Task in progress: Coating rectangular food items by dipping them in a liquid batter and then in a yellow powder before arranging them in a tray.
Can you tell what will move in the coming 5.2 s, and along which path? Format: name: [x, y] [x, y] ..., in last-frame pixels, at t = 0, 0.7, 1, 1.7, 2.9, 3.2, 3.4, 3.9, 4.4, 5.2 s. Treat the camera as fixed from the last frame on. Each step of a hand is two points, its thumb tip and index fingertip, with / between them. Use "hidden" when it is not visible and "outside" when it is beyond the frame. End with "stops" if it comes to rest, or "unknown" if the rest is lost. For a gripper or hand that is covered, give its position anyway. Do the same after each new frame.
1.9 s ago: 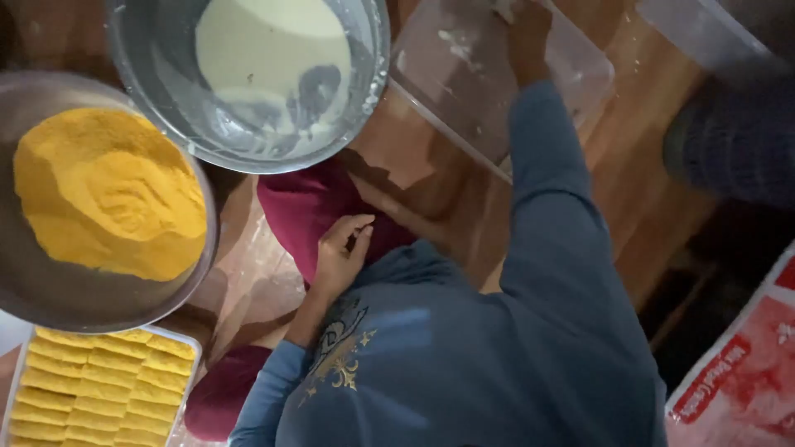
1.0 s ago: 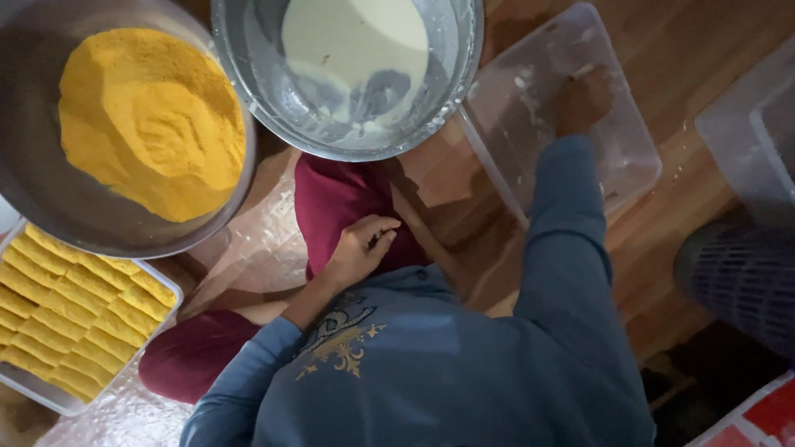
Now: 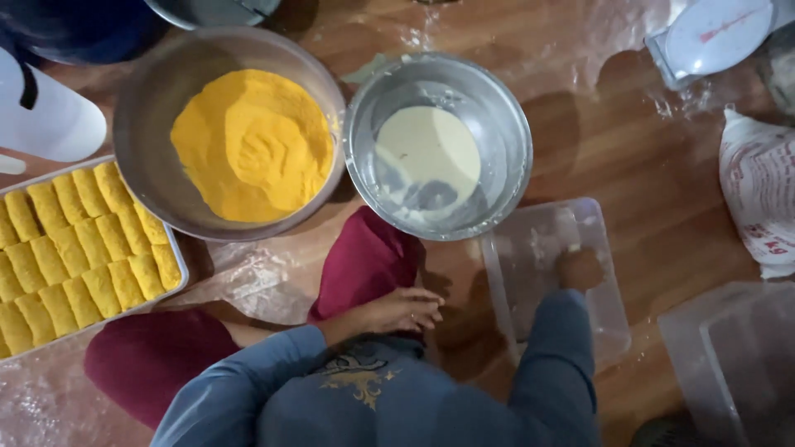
rectangular food roll: [573, 250] [434, 179] [420, 180] [390, 181] [409, 185] [420, 177] [413, 180] [421, 188] [436, 191] [248, 166]
left hand: [438, 305]/[441, 302] [410, 304]/[428, 302] [408, 304]/[429, 301] [277, 302]/[299, 293] [261, 312]/[270, 309] [258, 312]/[269, 309] [260, 313]/[270, 310] [259, 315]/[270, 309] [259, 316]/[273, 308] [242, 278]/[252, 277]
right hand: [568, 251]/[581, 260] [429, 183]/[437, 180] [423, 188]/[417, 190] [388, 184]/[382, 176] [407, 161]/[390, 177] [399, 170]/[406, 162] [413, 162]/[408, 169] [412, 163]/[413, 176] [433, 181]/[436, 195] [427, 159]/[425, 173]

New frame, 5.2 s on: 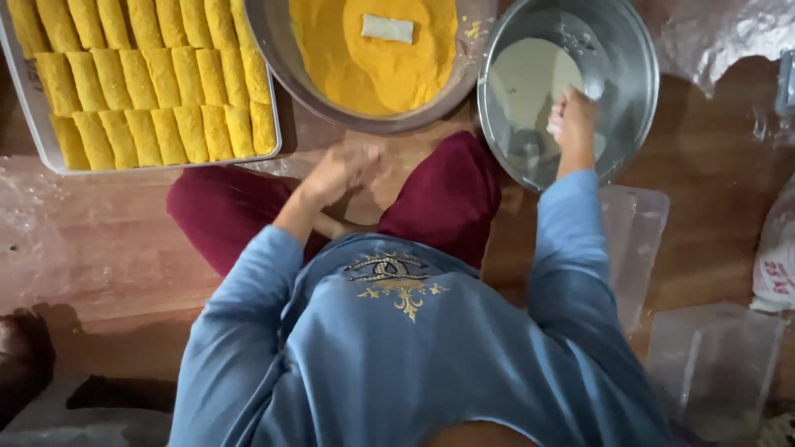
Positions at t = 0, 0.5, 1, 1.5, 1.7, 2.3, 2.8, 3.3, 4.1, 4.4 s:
left hand: [379, 150]/[380, 153] [366, 45]/[373, 35] [334, 59]/[346, 70] [381, 73]/[390, 74] [378, 53]/[379, 56] [395, 76]/[398, 43] outside [389, 54]/[369, 33] [407, 44]/[401, 29] [395, 32]/[381, 47]
right hand: [569, 88]/[563, 102] [585, 107]/[580, 122] [585, 117]/[579, 131] [586, 124]/[582, 137] [593, 119]/[588, 135] [590, 126]/[586, 138] [596, 120]/[589, 134] [583, 119]/[581, 132] [584, 118]/[578, 131] [586, 119]/[586, 131]

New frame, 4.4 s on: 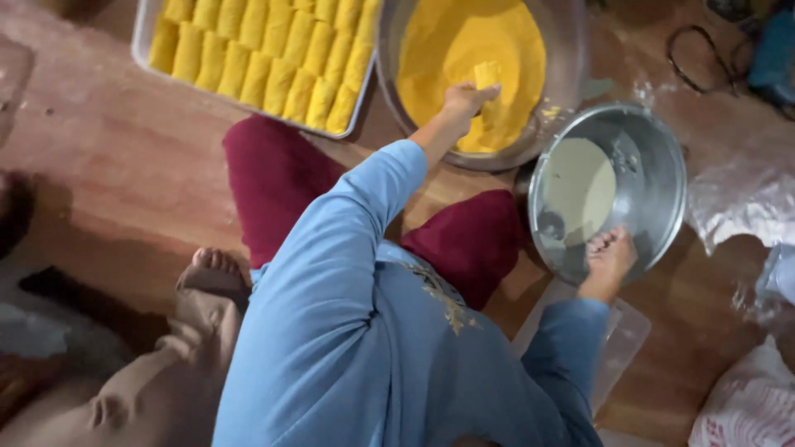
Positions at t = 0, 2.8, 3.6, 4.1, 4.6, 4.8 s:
right hand: [618, 228]/[615, 238] [637, 220]/[629, 229] [633, 221]/[625, 228] [639, 230]/[629, 238] [636, 234]/[628, 242] [634, 237]/[625, 247]

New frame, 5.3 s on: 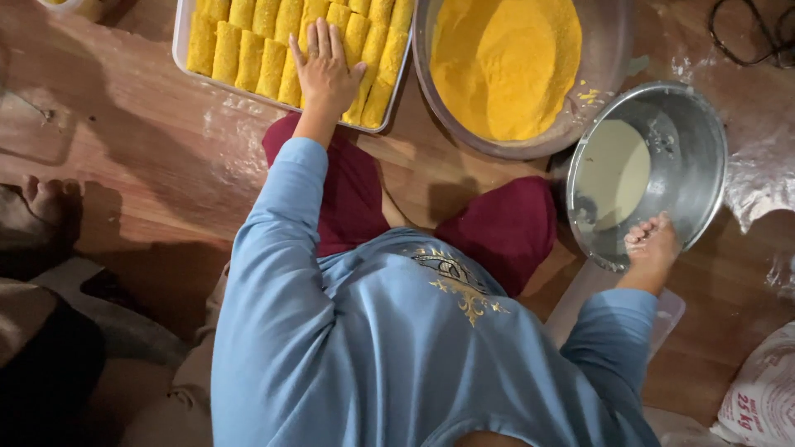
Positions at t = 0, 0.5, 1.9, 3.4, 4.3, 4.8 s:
rectangular food roll: hidden hidden [595, 384] [556, 361] hidden hidden
left hand: [365, 62]/[333, 23] [460, 149]/[460, 135] [430, 195]/[436, 184] [511, 187]/[512, 181] [459, 179]/[458, 180] [453, 182]/[454, 182]
right hand: [663, 215]/[653, 225] [637, 214]/[635, 217] [624, 346]/[627, 344] [592, 359]/[597, 369] [606, 163]/[605, 163] [575, 172]/[571, 165]

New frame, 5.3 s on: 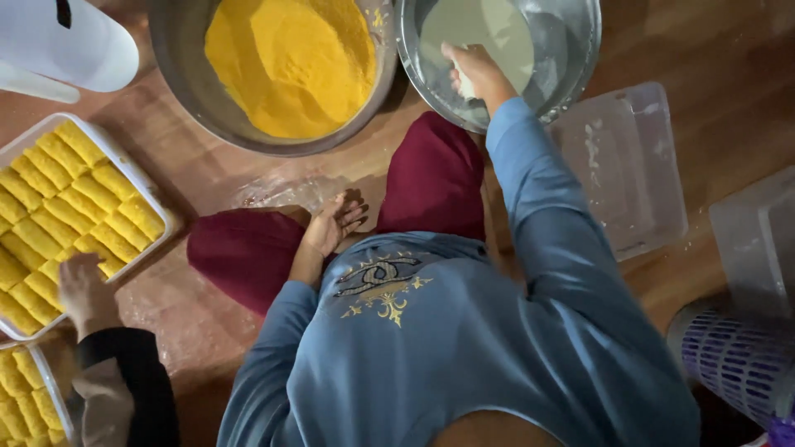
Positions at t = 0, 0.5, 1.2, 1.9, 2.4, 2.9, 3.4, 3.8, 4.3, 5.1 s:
rectangular food roll: [466, 81] [467, 62] [484, 55] [342, 62] [309, 83] [309, 83] hidden hidden hidden hidden
left hand: [340, 199]/[345, 193] [340, 202]/[345, 195] [340, 202]/[344, 197] [341, 198]/[348, 195] [257, 29]/[261, 32] outside [247, 32]/[238, 36] [280, 66]/[277, 57] [315, 73]/[300, 70] [288, 74]/[276, 64]
right hand: [448, 54]/[449, 63] [477, 31]/[455, 50] [481, 47]/[467, 61] [364, 6]/[372, 23] [476, 32]/[482, 59] [503, 27]/[502, 45] [502, 25]/[499, 44] [505, 36]/[501, 58] [509, 43]/[507, 63] [489, 68]/[494, 68]

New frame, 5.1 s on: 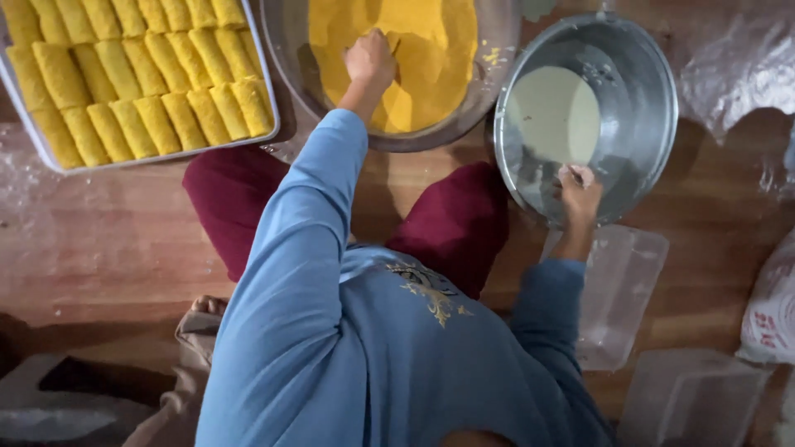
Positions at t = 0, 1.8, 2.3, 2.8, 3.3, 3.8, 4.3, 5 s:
right hand: [564, 168]/[566, 169] [573, 163]/[571, 158] [576, 166]/[574, 162] [585, 177]/[579, 172] [597, 168]/[594, 160] unknown

